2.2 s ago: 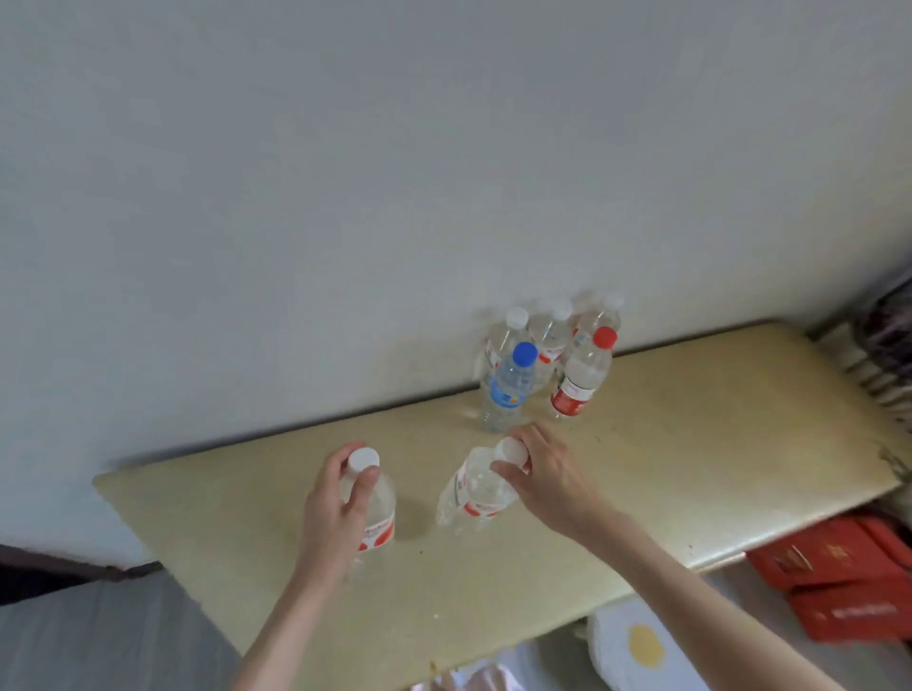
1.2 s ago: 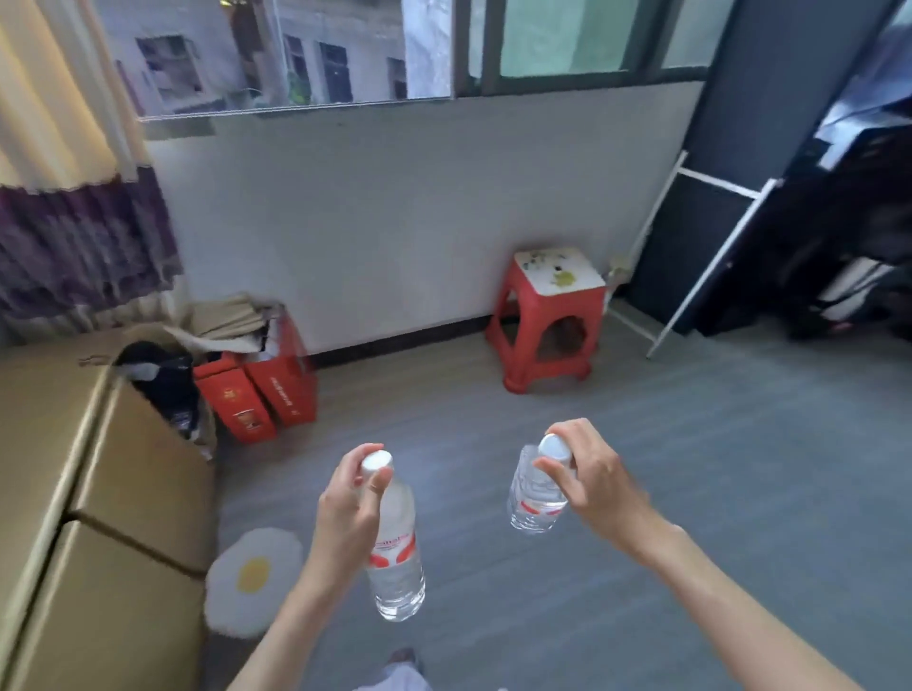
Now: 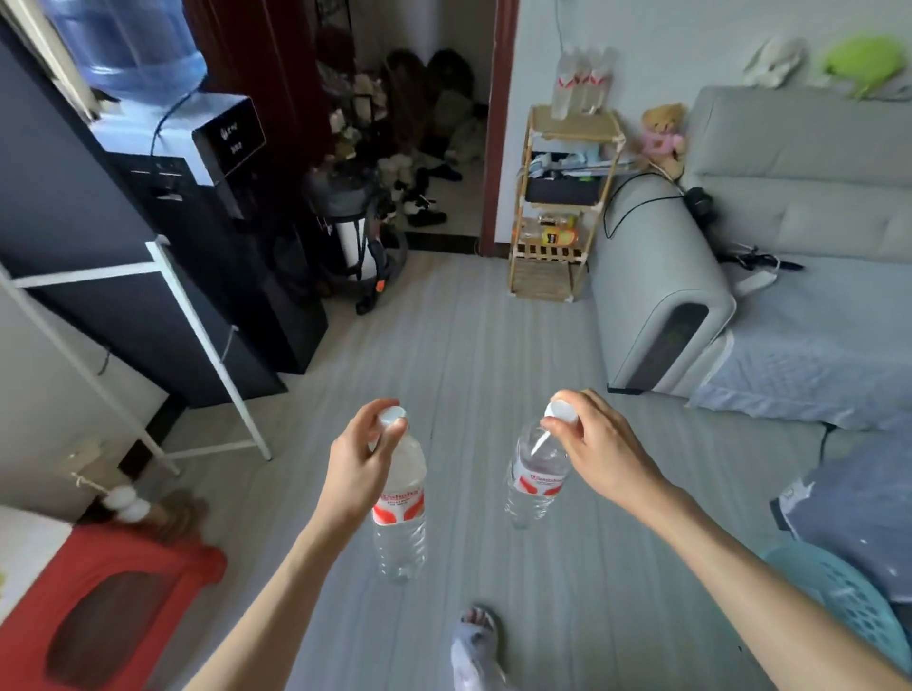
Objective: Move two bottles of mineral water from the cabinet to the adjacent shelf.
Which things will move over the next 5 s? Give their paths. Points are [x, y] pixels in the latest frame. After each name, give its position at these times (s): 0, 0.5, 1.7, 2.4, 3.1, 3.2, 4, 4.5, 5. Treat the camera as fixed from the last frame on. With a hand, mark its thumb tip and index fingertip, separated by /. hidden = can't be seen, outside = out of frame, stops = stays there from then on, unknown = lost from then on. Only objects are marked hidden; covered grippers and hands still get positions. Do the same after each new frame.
white-capped water bottle with red and white label: [399, 499] [443, 291] [551, 88] [580, 64] [589, 73] stops
white-capped water bottle with red and white label: [539, 470] [535, 266] [598, 82] [607, 57] stops
left hand: [401, 416]/[404, 407] [450, 232]/[449, 229] [558, 54]/[557, 52] [590, 37]/[589, 36] [597, 51]/[596, 47] [593, 50]/[598, 45] [595, 54]/[600, 52] [594, 53]/[594, 50] [593, 53]/[593, 49]
right hand: [545, 415]/[551, 401] [538, 237]/[543, 234] [604, 68]/[607, 69] [611, 46]/[612, 47] [611, 52]/[608, 46] stops

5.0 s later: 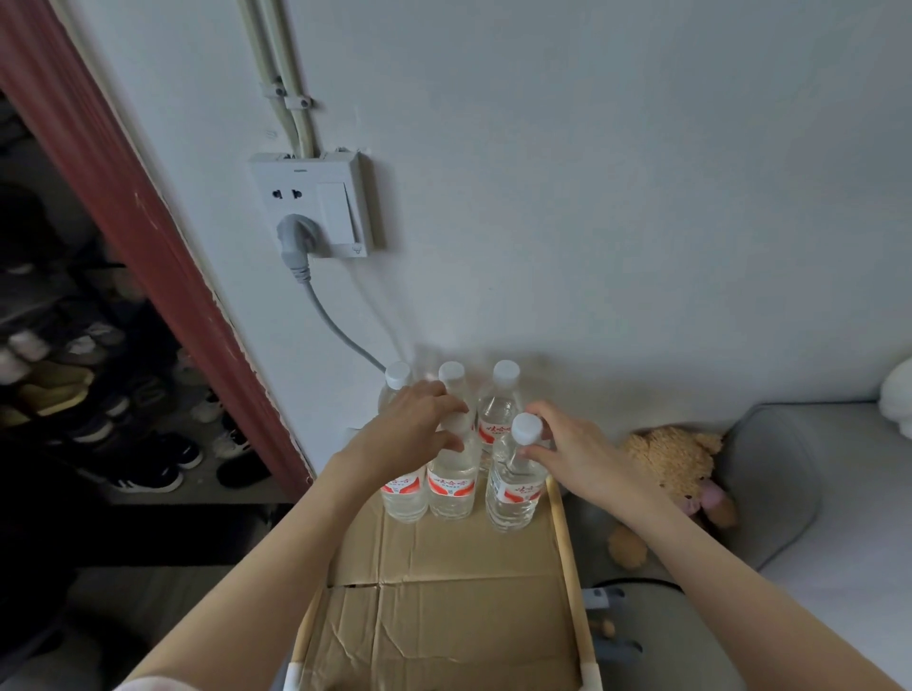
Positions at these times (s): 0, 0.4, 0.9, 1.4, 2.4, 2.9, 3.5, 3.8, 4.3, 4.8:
white-capped water bottle with red and white label: [516, 479] [506, 469] [505, 461] [504, 462] [508, 465] [512, 475] hidden hidden hidden hidden
left hand: [465, 438]/[467, 403] [473, 430]/[458, 407] [465, 431]/[467, 393] [460, 430]/[463, 400] [464, 455]/[460, 397] [397, 662]/[357, 594] unknown
right hand: [514, 446]/[518, 414] [501, 437]/[507, 402] [504, 447]/[515, 391] [494, 474]/[512, 425] [490, 485]/[517, 432] [483, 633]/[482, 536] outside unknown

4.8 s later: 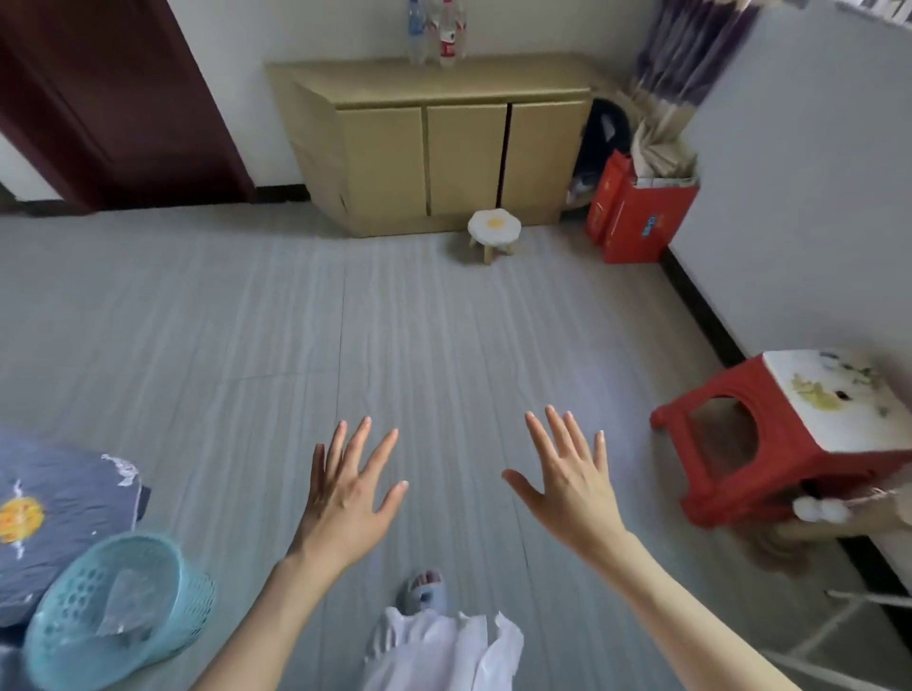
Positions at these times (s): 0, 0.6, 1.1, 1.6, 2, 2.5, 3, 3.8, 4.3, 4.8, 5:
white-capped water bottle with red and white label: hidden [436, 27] [436, 27] [436, 27] [436, 27] [436, 27] [436, 27] [441, 13] outside [549, 11] [567, 39]
white-capped water bottle with red and white label: hidden [461, 27] [461, 27] [461, 27] [461, 27] [461, 27] [461, 27] [463, 16] outside [563, 15] [566, 49]
left hand: [402, 482]/[390, 423] [435, 207]/[425, 189] [461, 114]/[447, 110] [416, 62]/[406, 62] [418, 38]/[412, 36] [422, 9]/outside [427, 3]/outside outside outside outside outside
right hand: [506, 468]/[531, 427] [503, 206]/[521, 178] [509, 113]/[518, 90] [465, 64]/[474, 48] [457, 30]/[466, 30] [461, 0]/outside outside outside outside outside outside

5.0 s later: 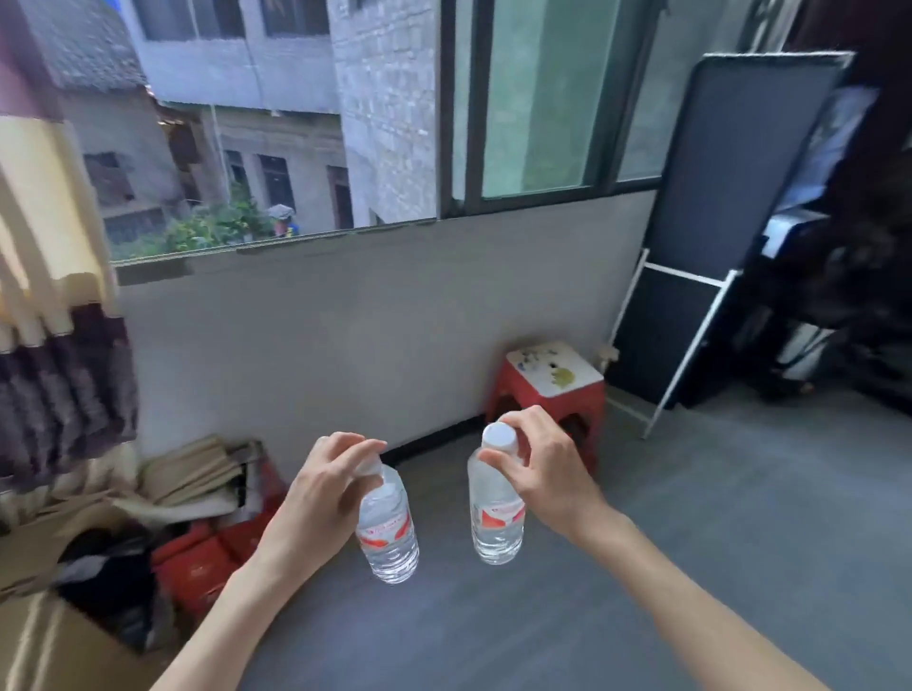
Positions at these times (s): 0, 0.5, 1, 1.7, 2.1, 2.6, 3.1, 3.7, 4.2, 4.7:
white-capped water bottle with red and white label: [385, 523] [715, 412] outside outside outside outside outside outside stops
white-capped water bottle with red and white label: [497, 502] [838, 470] outside outside outside outside outside outside outside outside
left hand: [371, 478]/[385, 446] [728, 370]/[746, 353] outside outside outside outside outside outside outside outside
right hand: [476, 451]/[492, 434] [857, 413]/[882, 412] outside outside outside outside outside outside outside outside

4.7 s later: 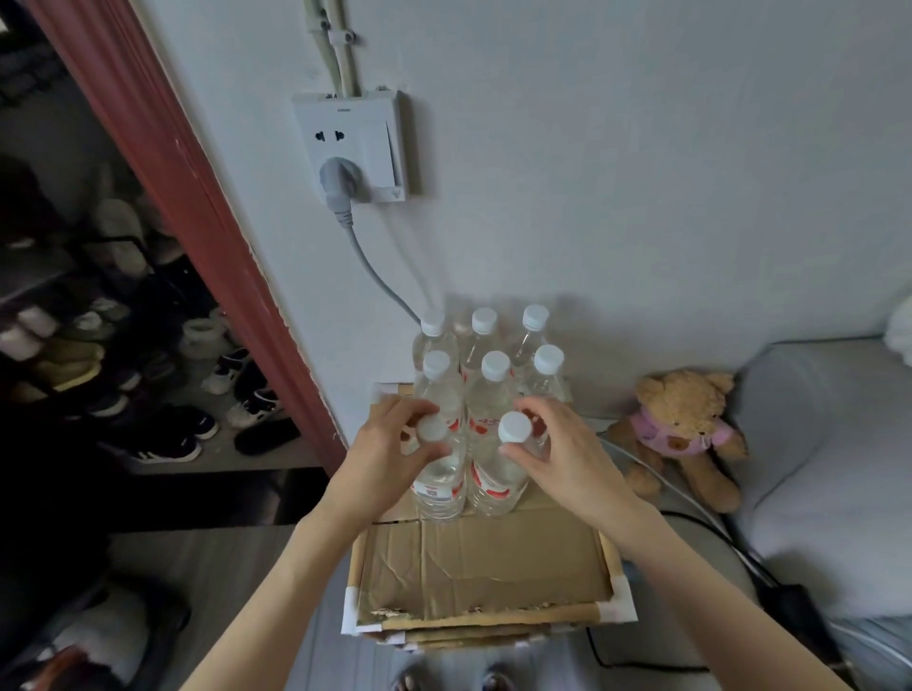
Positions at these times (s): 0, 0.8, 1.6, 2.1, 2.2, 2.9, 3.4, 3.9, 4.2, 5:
white-capped water bottle with red and white label: [437, 473] [435, 470] [434, 464] [438, 456] [441, 454] [441, 451] [440, 451] [439, 455] [439, 455] hidden
white-capped water bottle with red and white label: [500, 470] [498, 467] [497, 464] [497, 451] [499, 450] [499, 447] [498, 447] [497, 452] [497, 452] hidden
left hand: [447, 442]/[441, 401] [434, 435]/[433, 400] [446, 507]/[423, 466] [437, 488]/[427, 463] [440, 486]/[429, 456] [441, 481]/[425, 451] [449, 485]/[422, 452] [426, 548]/[385, 501] outside/[274, 664] unknown
right hand: [500, 447]/[510, 408] [503, 449]/[506, 414] [483, 497]/[507, 465] [485, 482]/[506, 447] [487, 481]/[506, 447] [483, 482]/[507, 447] [481, 481]/[505, 448] [504, 556]/[517, 497] [416, 649]/[404, 569] unknown

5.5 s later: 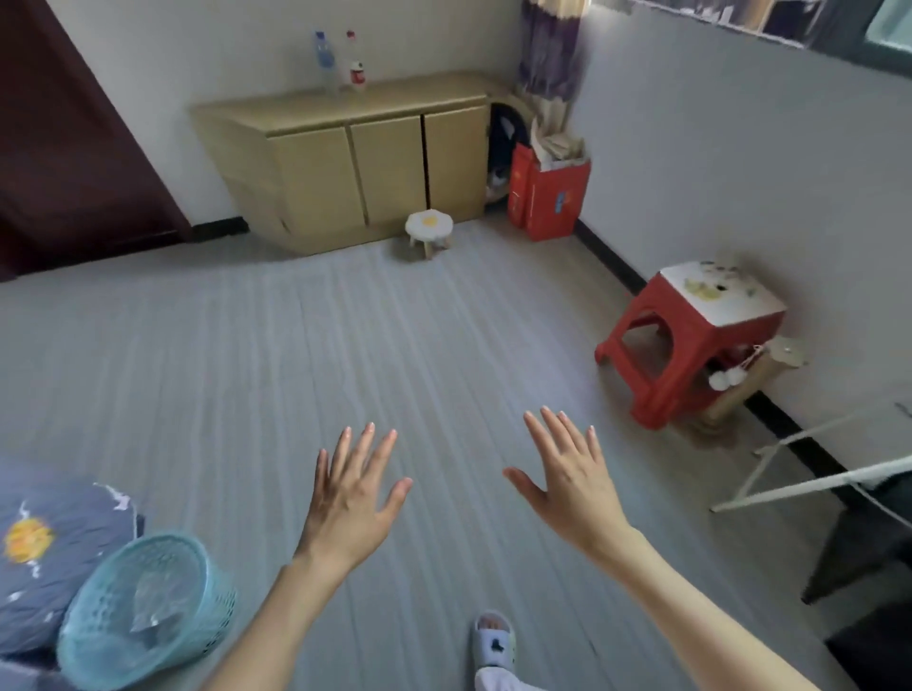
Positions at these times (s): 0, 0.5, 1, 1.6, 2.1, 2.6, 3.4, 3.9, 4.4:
white-capped water bottle with red and white label: hidden hidden hidden [330, 51] [330, 51] [330, 51] [328, 48] [338, 58] [380, 47]
red-capped water bottle: [355, 64] [355, 64] [355, 64] [355, 64] [355, 64] [355, 64] [355, 64] [360, 65] [395, 56]
left hand: [410, 471]/[392, 437] [363, 276]/[348, 270] [323, 161]/[313, 156] [326, 90]/[318, 102] [311, 64]/[305, 66] [322, 47]/[318, 55] [320, 23]/[319, 22] [334, 34]/[338, 33] [372, 21]/[379, 17]
right hand: [507, 456]/[529, 428] [420, 255]/[437, 251] [377, 154]/[390, 146] [363, 91]/[371, 84] [348, 54]/[357, 52] [354, 37]/[366, 50] [349, 29]/[354, 25] [354, 35]/[358, 35] [392, 26]/[395, 20]

